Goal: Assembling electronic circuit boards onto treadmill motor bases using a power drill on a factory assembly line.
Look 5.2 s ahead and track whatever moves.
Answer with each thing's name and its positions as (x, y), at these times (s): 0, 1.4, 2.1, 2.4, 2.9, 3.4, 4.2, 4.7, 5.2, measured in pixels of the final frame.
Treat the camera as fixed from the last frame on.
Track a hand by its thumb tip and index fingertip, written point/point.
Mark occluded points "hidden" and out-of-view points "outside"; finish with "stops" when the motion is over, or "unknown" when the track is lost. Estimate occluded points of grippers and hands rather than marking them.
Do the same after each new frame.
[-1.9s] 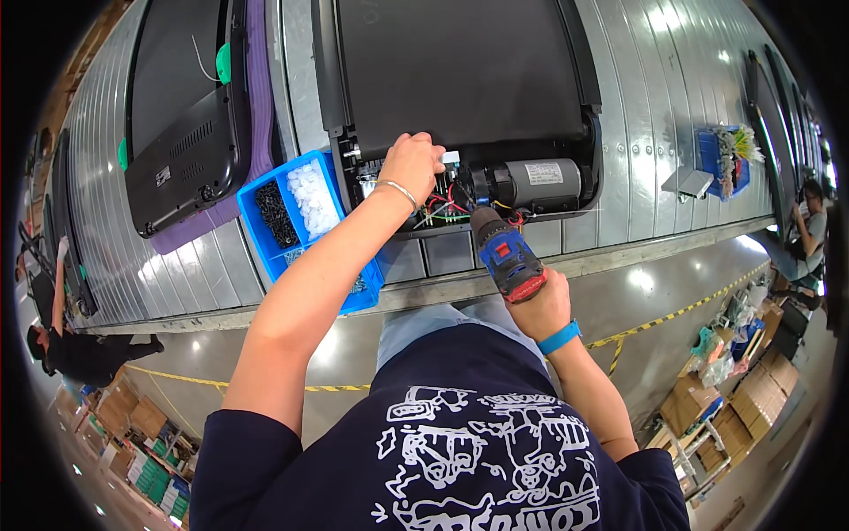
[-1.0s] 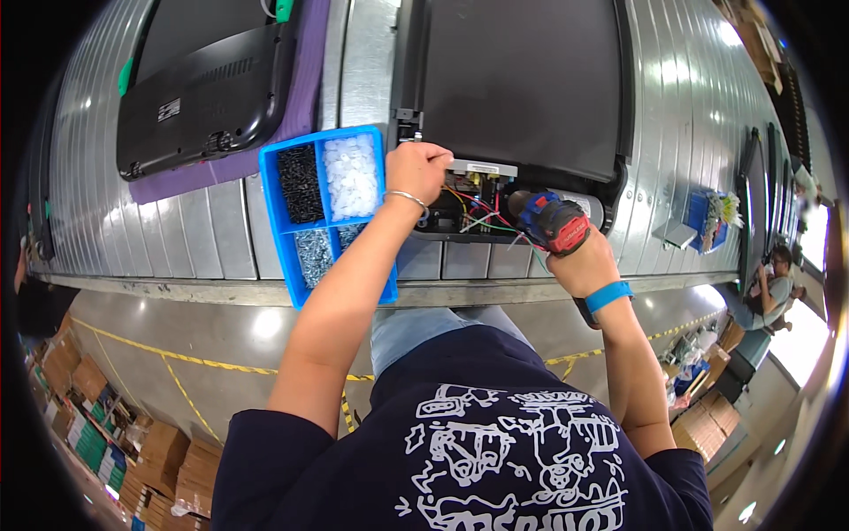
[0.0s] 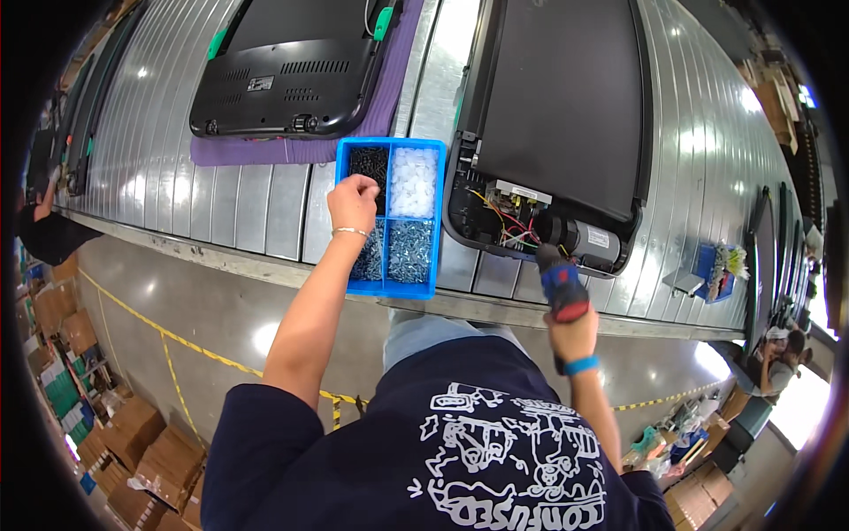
blue and red cordless drill: (562, 285) (521, 265) (525, 212) (520, 264) (489, 306) (494, 311) (502, 318) (526, 318) (520, 298)
left hand: (381, 188)/(380, 189) (494, 222)/(502, 216) (412, 249)/(417, 243) (412, 259)/(412, 258) (406, 258)/(409, 255) (412, 243)/(411, 237) (435, 237)/(440, 241) (477, 194)/(475, 188) (469, 196)/(467, 190)
right hand: (553, 311)/(561, 297) (517, 286)/(529, 280) (531, 238)/(547, 235) (520, 287)/(528, 277) (489, 331)/(498, 318) (494, 333)/(500, 319) (503, 338)/(507, 321) (516, 338)/(529, 322) (515, 318)/(531, 305)

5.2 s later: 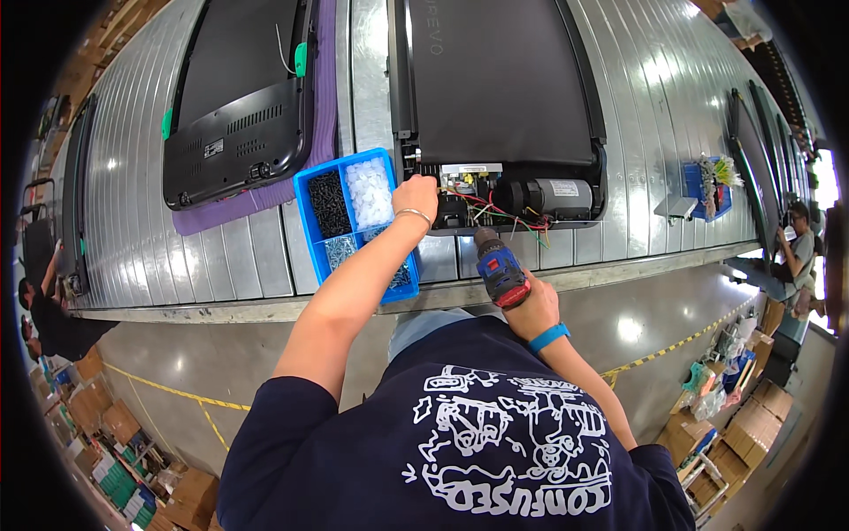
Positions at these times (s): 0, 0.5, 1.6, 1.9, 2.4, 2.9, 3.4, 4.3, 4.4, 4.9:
blue and red cordless drill: (500, 272) (504, 279) (531, 303) (521, 304) (517, 296) (521, 290) (504, 279) (499, 251) stops
yellow-green ground wires: (464, 199) (468, 198) (462, 212) (461, 216) (460, 216) (462, 215) (474, 212) (480, 205) (480, 204) (469, 206)
left hand: (429, 191)/(426, 187) (454, 197)/(455, 201) (453, 226)/(450, 229) (455, 229)/(452, 230) (448, 224)/(448, 228) (448, 222)/(453, 225) (461, 218)/(458, 216) (470, 210)/(459, 207) (472, 212)/(464, 208) (459, 205)/(454, 200)
right hand: (501, 293)/(514, 276) (501, 301)/(514, 282) (529, 328)/(535, 317) (522, 326)/(526, 308) (521, 317)/(524, 301) (523, 312)/(527, 302) (515, 299)/(523, 293) (520, 274)/(525, 266) (523, 269)/(527, 259) (516, 271)/(522, 262)

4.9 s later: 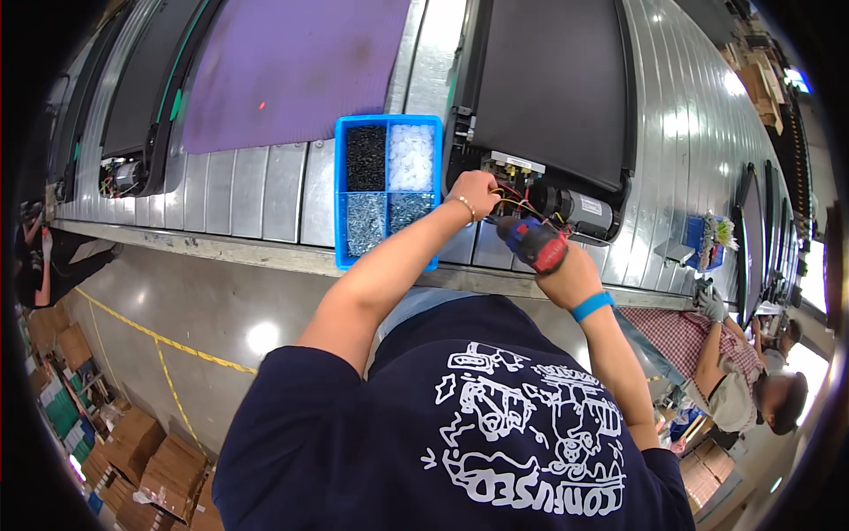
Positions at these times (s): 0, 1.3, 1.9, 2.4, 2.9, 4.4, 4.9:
blue and red cordless drill: (533, 243) (465, 296) (465, 297) (469, 292) (541, 284) (578, 188) (578, 188)
left hand: (491, 194)/(487, 188) (391, 217)/(387, 222) (377, 218)/(380, 222) (386, 227)/(394, 224) (430, 162)/(427, 165) (505, 197)/(503, 197) (503, 180)/(511, 178)
right hand: (540, 268)/(546, 261) (472, 317)/(474, 290) (476, 318)/(475, 292) (481, 312)/(482, 289) (532, 301)/(538, 283) (545, 232)/(541, 238) (518, 216)/(512, 226)

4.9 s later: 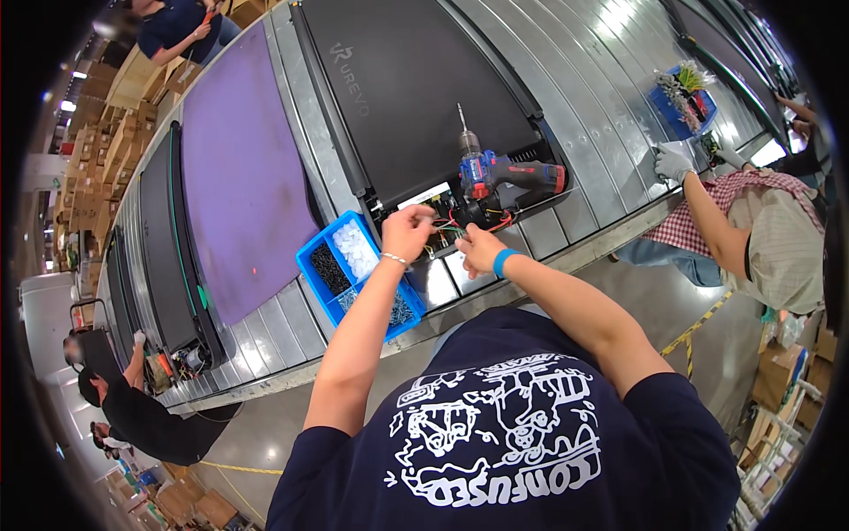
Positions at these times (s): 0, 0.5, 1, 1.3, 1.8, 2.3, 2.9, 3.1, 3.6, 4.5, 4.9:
blue and red cordless drill: (488, 173) (488, 173) (488, 173) (488, 173) (488, 173) (488, 173) (501, 183) (544, 244) (528, 283) (499, 234) (507, 230)
red and black wire bundle: (451, 227) (462, 225) (454, 227) (452, 228) (503, 225) (483, 233) (484, 228) (484, 228) (491, 228) (475, 236) (475, 236)
left hand: (423, 219)/(429, 212) (450, 212)/(455, 205) (415, 242)/(419, 234) (429, 235)/(434, 229) (479, 230)/(478, 228) (469, 239)/(468, 239) stops
right hand: (461, 235)/(466, 245) (453, 238)/(450, 247) (466, 236)/(464, 242) (453, 233)/(451, 240) (486, 235)/(483, 235) (493, 226)/(490, 220) (512, 205)/(517, 182) (540, 277)/(538, 257) (527, 313)/(527, 297) (513, 257)/(521, 250) (521, 252)/(524, 240)

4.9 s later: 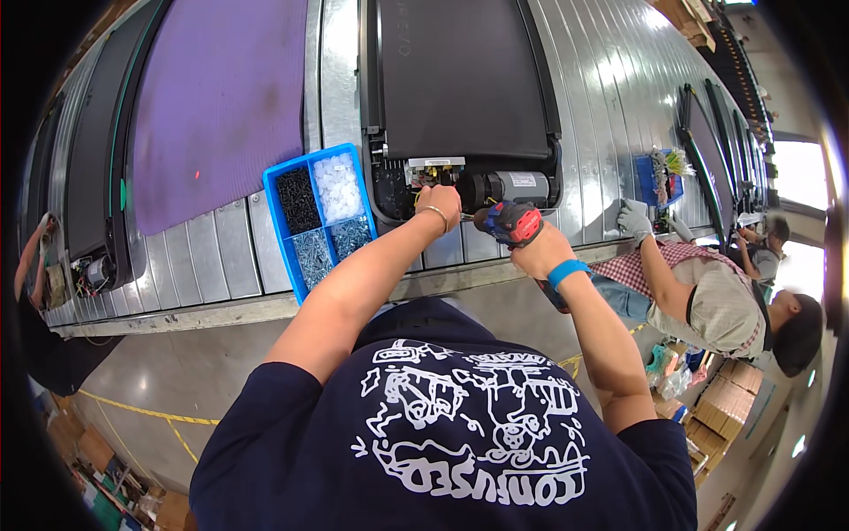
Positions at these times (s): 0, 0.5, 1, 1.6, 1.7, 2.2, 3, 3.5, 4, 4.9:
blue and red cordless drill: (511, 223) (505, 215) (503, 214) (527, 266) (530, 255) (566, 235) (579, 252) (580, 249) (561, 296) (569, 321)
red and black wire bundle: (467, 216) (470, 215) (476, 215) (483, 214) stops
left hand: (450, 211)/(454, 215) (451, 210)/(452, 205) (451, 210)/(448, 203) (437, 211)/(443, 207) (436, 213)/(445, 209) (449, 210)/(449, 210) (420, 159)/(414, 151) (416, 159)/(409, 160) (406, 205)/(403, 196) (316, 267)/(325, 266)
right hand: (518, 247)/(521, 238) (514, 239)/(516, 240) (517, 242)/(518, 237) (521, 288)/(523, 277) (520, 277)/(524, 265) (545, 263)/(548, 248) (558, 272)/(558, 261) (559, 267)/(559, 258) (536, 314)/(535, 306) (551, 337)/(544, 328)

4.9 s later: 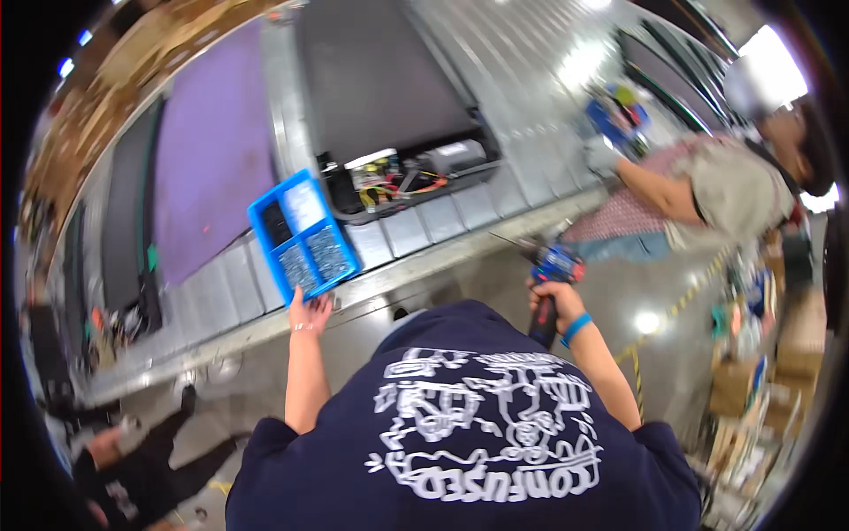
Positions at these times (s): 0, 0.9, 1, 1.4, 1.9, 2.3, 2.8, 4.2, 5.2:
blue and red cordless drill: (553, 267) (606, 278) (606, 284) (621, 317) (599, 237) (572, 207) (599, 219) (618, 239) (629, 261)
blue four-compartment parts tray: (302, 239) (412, 291) (445, 283) (531, 253) (544, 165) stops
left hand: (308, 284)/(319, 285) (425, 337)/(428, 337) (454, 332)/(459, 335) (505, 295)/(505, 296) (527, 215)/(537, 219) (523, 208)/(528, 224) (537, 189)/(539, 190) (548, 177)/(548, 167) (557, 200)/(552, 183)
right hand: (538, 289)/(530, 284) (602, 308)/(596, 298) (602, 312)/(597, 300) (611, 337)/(614, 324) (590, 259)/(596, 246) (571, 232)/(573, 224) (597, 241)/(599, 222) (611, 254)/(619, 245) (620, 279)/(627, 266)

